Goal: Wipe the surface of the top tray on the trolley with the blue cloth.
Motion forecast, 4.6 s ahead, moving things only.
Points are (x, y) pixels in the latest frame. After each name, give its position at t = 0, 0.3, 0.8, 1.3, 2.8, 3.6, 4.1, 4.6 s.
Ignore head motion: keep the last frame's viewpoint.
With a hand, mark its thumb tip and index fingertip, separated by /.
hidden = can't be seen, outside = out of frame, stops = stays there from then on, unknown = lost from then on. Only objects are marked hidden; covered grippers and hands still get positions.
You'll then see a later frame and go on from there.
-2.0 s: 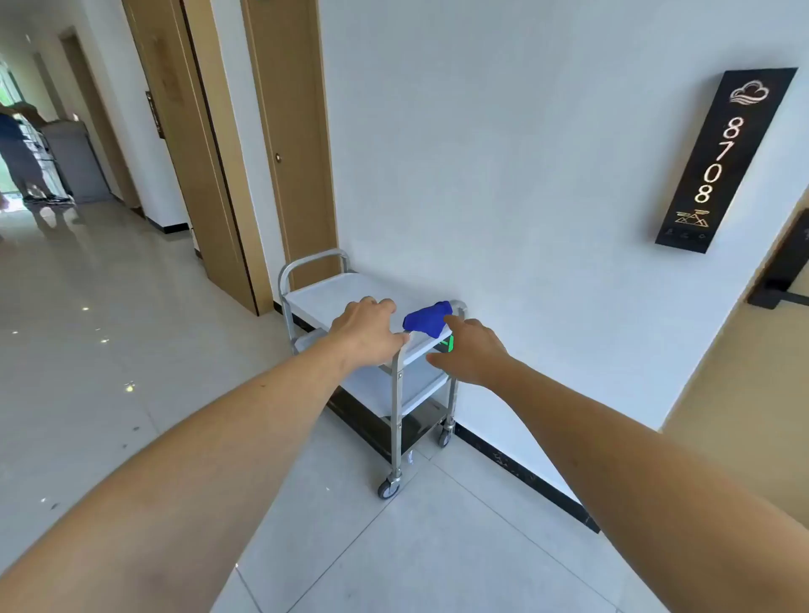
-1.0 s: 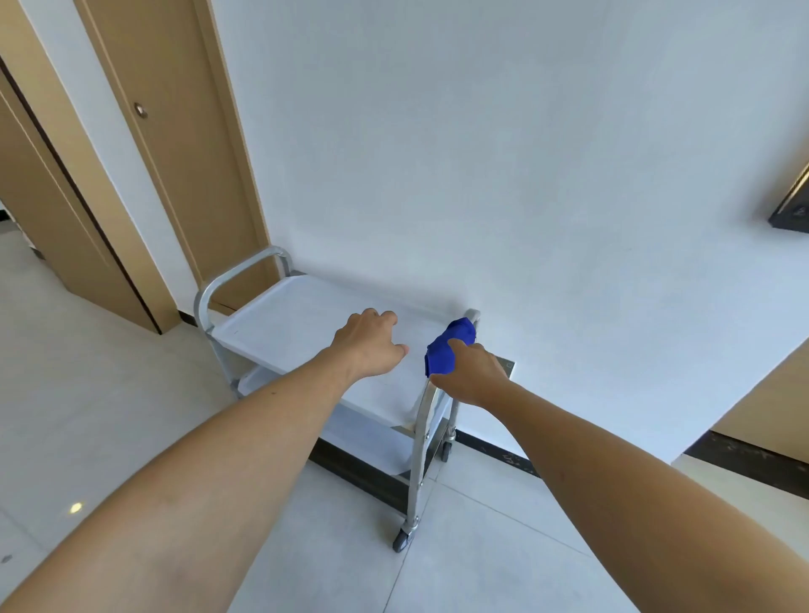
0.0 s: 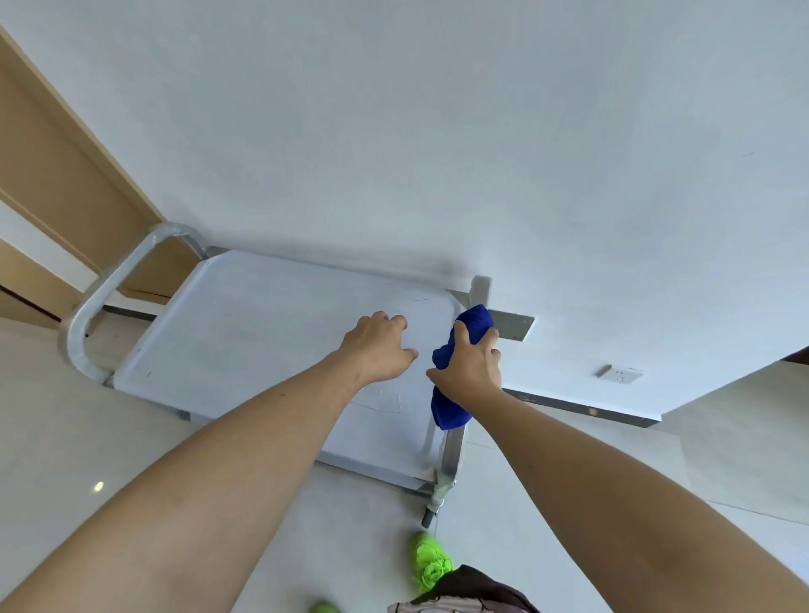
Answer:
blue cloth: (459, 367) (469, 365) (427, 386) (392, 417) (434, 344) (440, 349) (414, 410) (367, 424)
left hand: (415, 346)/(400, 319) (395, 332)/(388, 307) (330, 320)/(344, 296) (312, 342)/(328, 323) (375, 329)/(377, 303) (389, 332)/(384, 304) (392, 336)/(388, 304) (374, 328)/(383, 309)
right hand: (434, 372)/(456, 331) (453, 362)/(466, 335) (396, 371)/(413, 355) (350, 396)/(377, 384) (391, 320)/(414, 303) (402, 322)/(424, 307) (372, 376)/(402, 363) (325, 393)/(352, 374)

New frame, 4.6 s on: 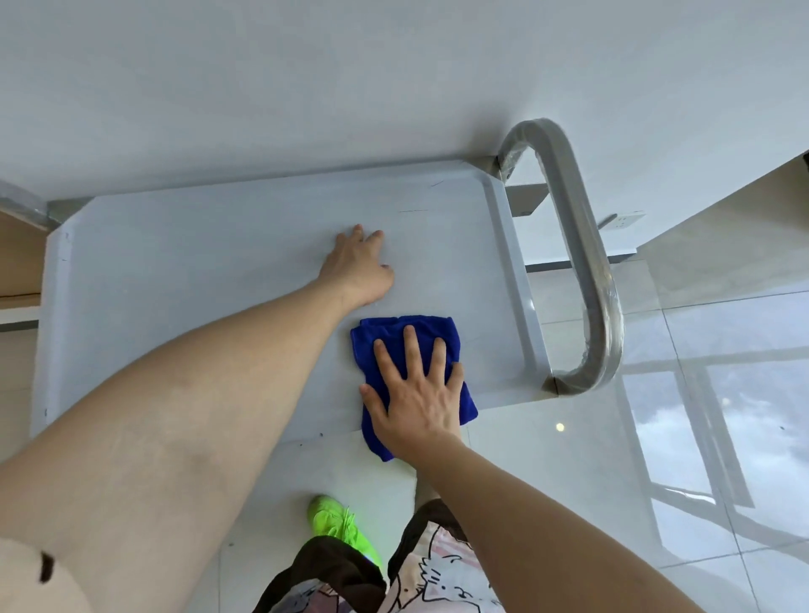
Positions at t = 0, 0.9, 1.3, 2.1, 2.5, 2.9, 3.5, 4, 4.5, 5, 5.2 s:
blue cloth: (411, 380) (367, 222) (353, 226) (371, 363) (324, 410) (272, 421) (256, 375) (250, 305) (238, 227) (234, 335) (229, 389)
left hand: (382, 263)/(377, 230) (339, 323)/(312, 269) (329, 321)/(302, 272) (316, 317)/(313, 267) (292, 318)/(291, 283) (168, 351)/(176, 301) (178, 358)/(181, 312) (184, 358)/(181, 308) (188, 342)/(182, 289) (175, 348)/(175, 294) (124, 354)/(174, 298)
right hand: (367, 380)/(384, 337) (325, 227)/(343, 193) (312, 233)/(327, 200) (329, 363)/(349, 322) (277, 409)/(300, 365) (220, 423)/(243, 375) (206, 376)/(228, 333) (204, 307)/(224, 269) (190, 231)/(213, 198) (189, 332)/(213, 295) (183, 384)/(213, 342)

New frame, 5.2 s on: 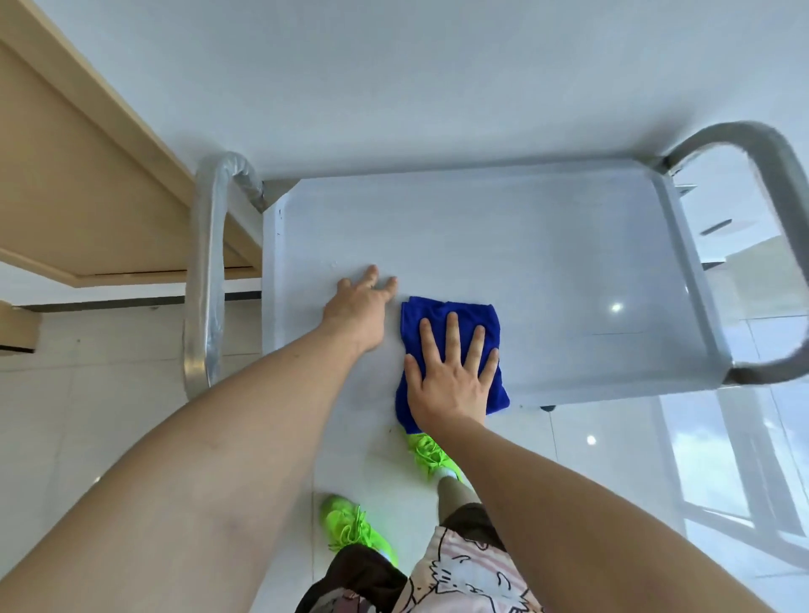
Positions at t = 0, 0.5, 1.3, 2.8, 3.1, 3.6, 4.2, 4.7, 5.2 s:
blue cloth: (450, 361) (410, 391) (341, 251) (329, 417) (335, 363) (331, 246) (429, 233) (576, 218) (663, 254)
left hand: (357, 321)/(394, 274) (323, 340)/(310, 284) (308, 347)/(293, 286) (275, 449)/(277, 420) (292, 386)/(282, 349) (326, 333)/(301, 288) (386, 319)/(379, 281) (533, 291)/(514, 261) (588, 299)/(560, 261)
right hand: (413, 352)/(430, 318) (369, 388)/(381, 348) (300, 256)/(308, 224) (293, 445)/(288, 390) (296, 382)/(295, 331) (293, 252)/(296, 221) (395, 230)/(406, 200) (549, 211)/(558, 186) (636, 243)/(651, 221)

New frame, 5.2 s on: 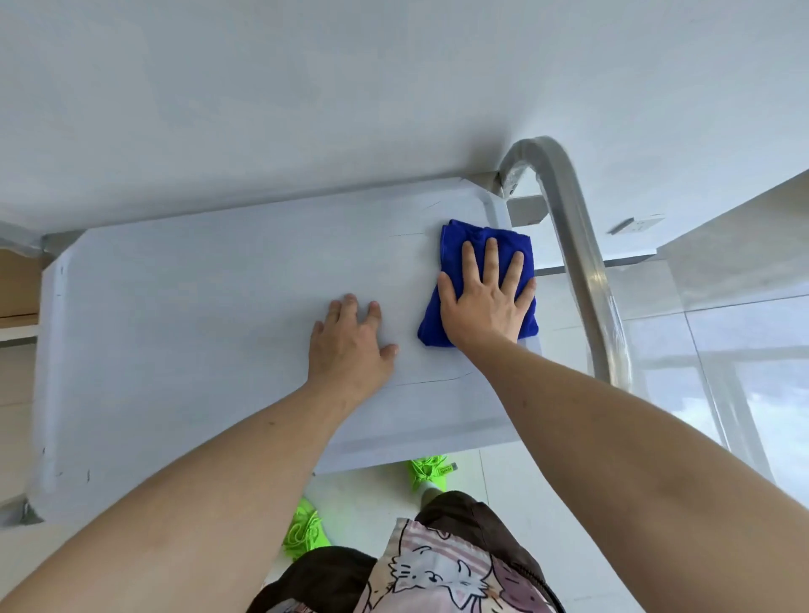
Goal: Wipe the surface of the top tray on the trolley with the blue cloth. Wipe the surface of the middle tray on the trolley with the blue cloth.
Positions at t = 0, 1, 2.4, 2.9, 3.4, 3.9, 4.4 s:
blue cloth: (482, 283) (142, 383) (481, 428) (479, 541) (462, 493) (435, 412) (440, 373)
left hand: (394, 343)/(370, 299) (66, 504)/(72, 471) (380, 501)/(382, 469) (390, 566)/(393, 528) (391, 517)/(386, 488) (384, 414)/(372, 394) (396, 413)/(392, 400)
right hand: (446, 275)/(472, 245) (79, 409)/(110, 356) (460, 438)/(459, 407) (468, 533)/(464, 507) (453, 484)/(452, 460) (406, 415)/(414, 382) (410, 370)/(423, 340)

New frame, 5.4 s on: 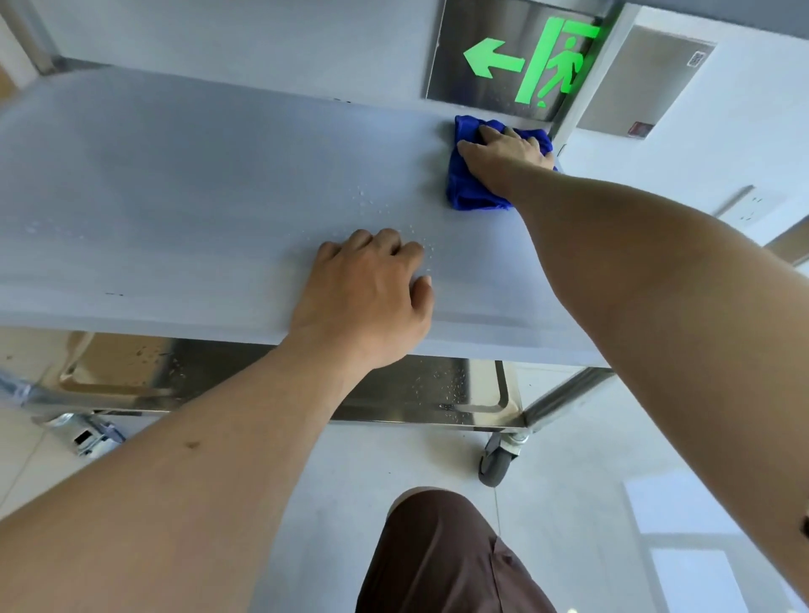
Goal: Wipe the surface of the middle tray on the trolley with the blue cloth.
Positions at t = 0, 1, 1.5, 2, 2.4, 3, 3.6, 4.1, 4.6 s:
blue cloth: (498, 161) (521, 316) (391, 332) (381, 268) (381, 200) (353, 167) (374, 260) (322, 312) (229, 282)
left hand: (422, 278)/(405, 270) (411, 290)/(399, 300) (281, 258)/(270, 239) (253, 269)/(247, 255) (266, 276)/(261, 260) (244, 263)/(248, 249) (254, 263)/(260, 252) (220, 251)/(216, 244) (98, 231)/(110, 228)
right hand: (470, 149)/(479, 141) (480, 293)/(496, 276) (327, 310)/(366, 283) (324, 242)/(358, 217) (339, 185)/(363, 174) (314, 154)/(335, 150) (312, 242)/(338, 219) (246, 283)/(287, 248) (141, 251)/(200, 216)

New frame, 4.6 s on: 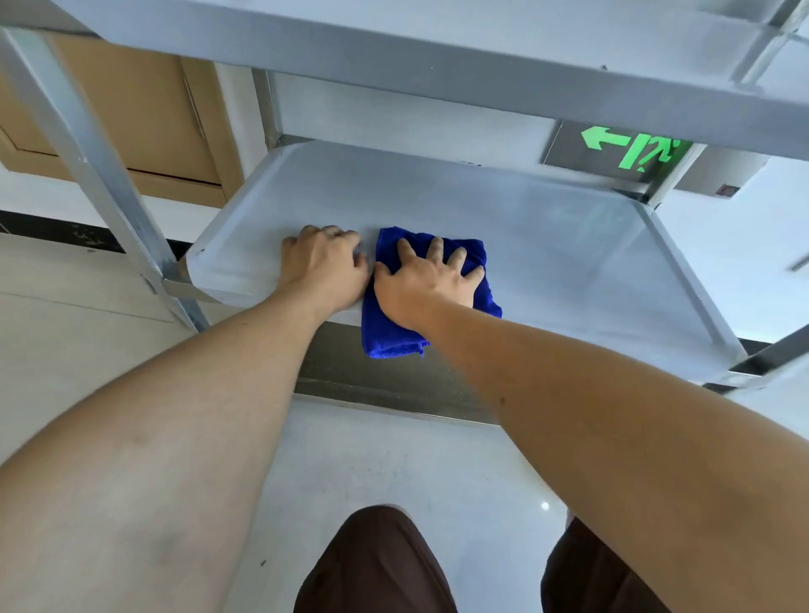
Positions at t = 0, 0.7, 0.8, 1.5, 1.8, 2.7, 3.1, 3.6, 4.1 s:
blue cloth: (427, 288) (401, 210) (400, 193) (402, 221) (405, 247) (336, 290) (299, 256) (317, 187) (311, 166)
left hand: (361, 250)/(355, 249) (347, 257)/(350, 258) (349, 251)/(351, 249) (351, 258)/(353, 263) (336, 254)/(339, 262) (245, 235)/(246, 220) (220, 204)/(220, 190) (255, 221)/(252, 235) (253, 221)/(249, 222)
right hand: (385, 264)/(406, 243) (366, 202)/(378, 195) (365, 188)/(378, 183) (362, 210)/(373, 197) (366, 232)/(373, 218) (271, 280)/(291, 251) (246, 243)/(251, 212) (275, 178)/(294, 169) (273, 159)/(289, 158)

